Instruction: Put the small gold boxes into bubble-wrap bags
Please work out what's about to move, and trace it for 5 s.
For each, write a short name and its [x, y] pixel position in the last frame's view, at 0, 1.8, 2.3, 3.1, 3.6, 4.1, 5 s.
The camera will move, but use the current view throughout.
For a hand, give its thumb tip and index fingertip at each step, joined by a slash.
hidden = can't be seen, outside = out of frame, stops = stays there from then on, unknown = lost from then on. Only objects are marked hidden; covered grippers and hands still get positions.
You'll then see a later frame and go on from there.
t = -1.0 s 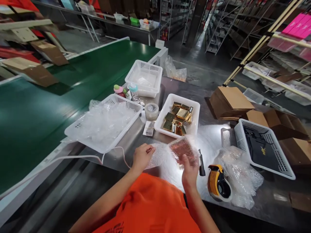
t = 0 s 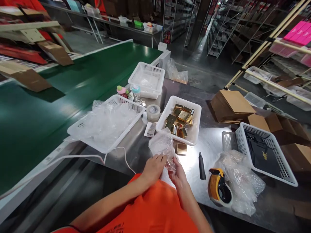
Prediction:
small gold box: [169, 159] [158, 154] [188, 156] [234, 159] stops
bubble-wrap bag: [169, 158] [161, 154] hidden hidden hidden hidden hidden
bubble-wrap bag: [162, 146] [154, 154] [188, 157] [234, 162] stops
small gold box: [182, 150] [182, 150] [182, 150] [182, 150] [182, 147] [187, 158] [155, 180]
bubble-wrap bag: hidden hidden hidden hidden [136, 126] [145, 137] [164, 157]
left hand: [161, 160]/[165, 160] [168, 175]/[171, 177] [160, 168]/[162, 171] [120, 124]/[119, 122] [136, 118]/[134, 122] unknown
right hand: [172, 154]/[170, 157] [171, 154]/[163, 163] unknown

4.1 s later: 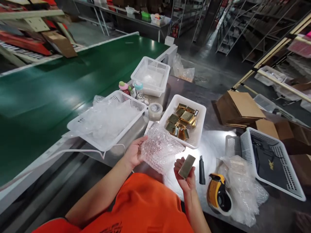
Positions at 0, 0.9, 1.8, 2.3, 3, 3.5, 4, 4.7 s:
small gold box: [187, 166] [151, 189] [192, 174] [167, 172] [172, 164] [165, 159] [164, 160] [166, 158]
bubble-wrap bag: [144, 139] [163, 163] [163, 153] [151, 146] [162, 149] [159, 154] [160, 155] [167, 157]
right hand: [194, 166]/[182, 159] [152, 199]/[151, 183] [191, 175]/[190, 165] [167, 174]/[167, 167] [171, 165]/[170, 166] [167, 164]/[165, 166] [162, 162]/[162, 158] unknown

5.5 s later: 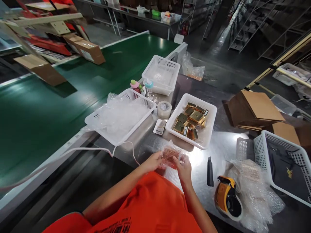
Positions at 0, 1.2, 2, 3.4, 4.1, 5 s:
small gold box: [171, 156] [171, 157] [171, 155] [174, 150] [182, 151] [185, 160]
bubble-wrap bag: [170, 157] [172, 159] [172, 158] [175, 153] [182, 155] [185, 162]
left hand: [168, 162]/[168, 158] [160, 153]/[158, 153] [162, 149]/[159, 149] unknown
right hand: [174, 156]/[176, 155] [180, 161]/[175, 155] [172, 166]/[171, 156] [180, 151]/[174, 164] [185, 153]/[188, 148] [190, 159]/[186, 157]

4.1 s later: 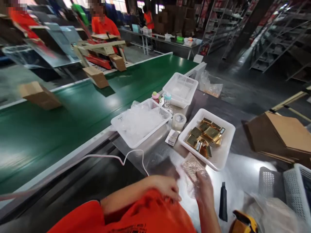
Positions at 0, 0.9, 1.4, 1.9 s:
small gold box: [193, 168] [196, 179] [191, 187] hidden
bubble-wrap bag: [192, 172] [196, 181] [190, 192] [195, 194]
bubble-wrap bag: hidden [165, 127] [183, 158] [183, 173]
left hand: [180, 190]/[176, 193] [155, 118]/[153, 123] [177, 145]/[174, 145] [162, 148]/[171, 155]
right hand: [196, 171]/[200, 165] [201, 179]/[196, 176] [199, 178]/[196, 172] [200, 178]/[199, 172]

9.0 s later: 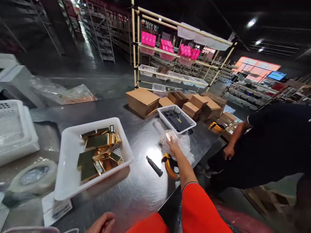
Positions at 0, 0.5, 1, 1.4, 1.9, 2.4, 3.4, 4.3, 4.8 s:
bubble-wrap bag: hidden hidden hidden outside [59, 213] [50, 222] outside [59, 221] [65, 231]
small gold box: hidden hidden hidden hidden hidden hidden [105, 154] [97, 197] [96, 205]

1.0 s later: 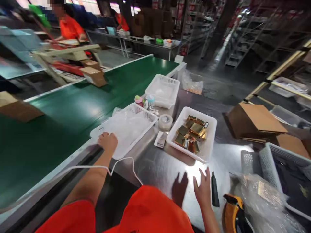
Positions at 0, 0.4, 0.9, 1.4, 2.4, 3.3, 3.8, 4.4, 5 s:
bubble-wrap bag: hidden [140, 129] [173, 156] [169, 155] [161, 154] [170, 159] [170, 167] [172, 163] [176, 167]
small gold box: hidden hidden hidden hidden [194, 144] [187, 170] [185, 174] [184, 173] [182, 172]
left hand: [118, 136]/[117, 137] [139, 129]/[137, 130] [156, 147]/[153, 146] [121, 176]/[112, 183] [161, 158]/[155, 166] [170, 163]/[168, 170] [170, 169]/[167, 173] [172, 179]/[172, 186] [176, 188]/[178, 194]
right hand: [196, 176]/[199, 169] [188, 168]/[188, 163] [183, 159]/[185, 157] unknown

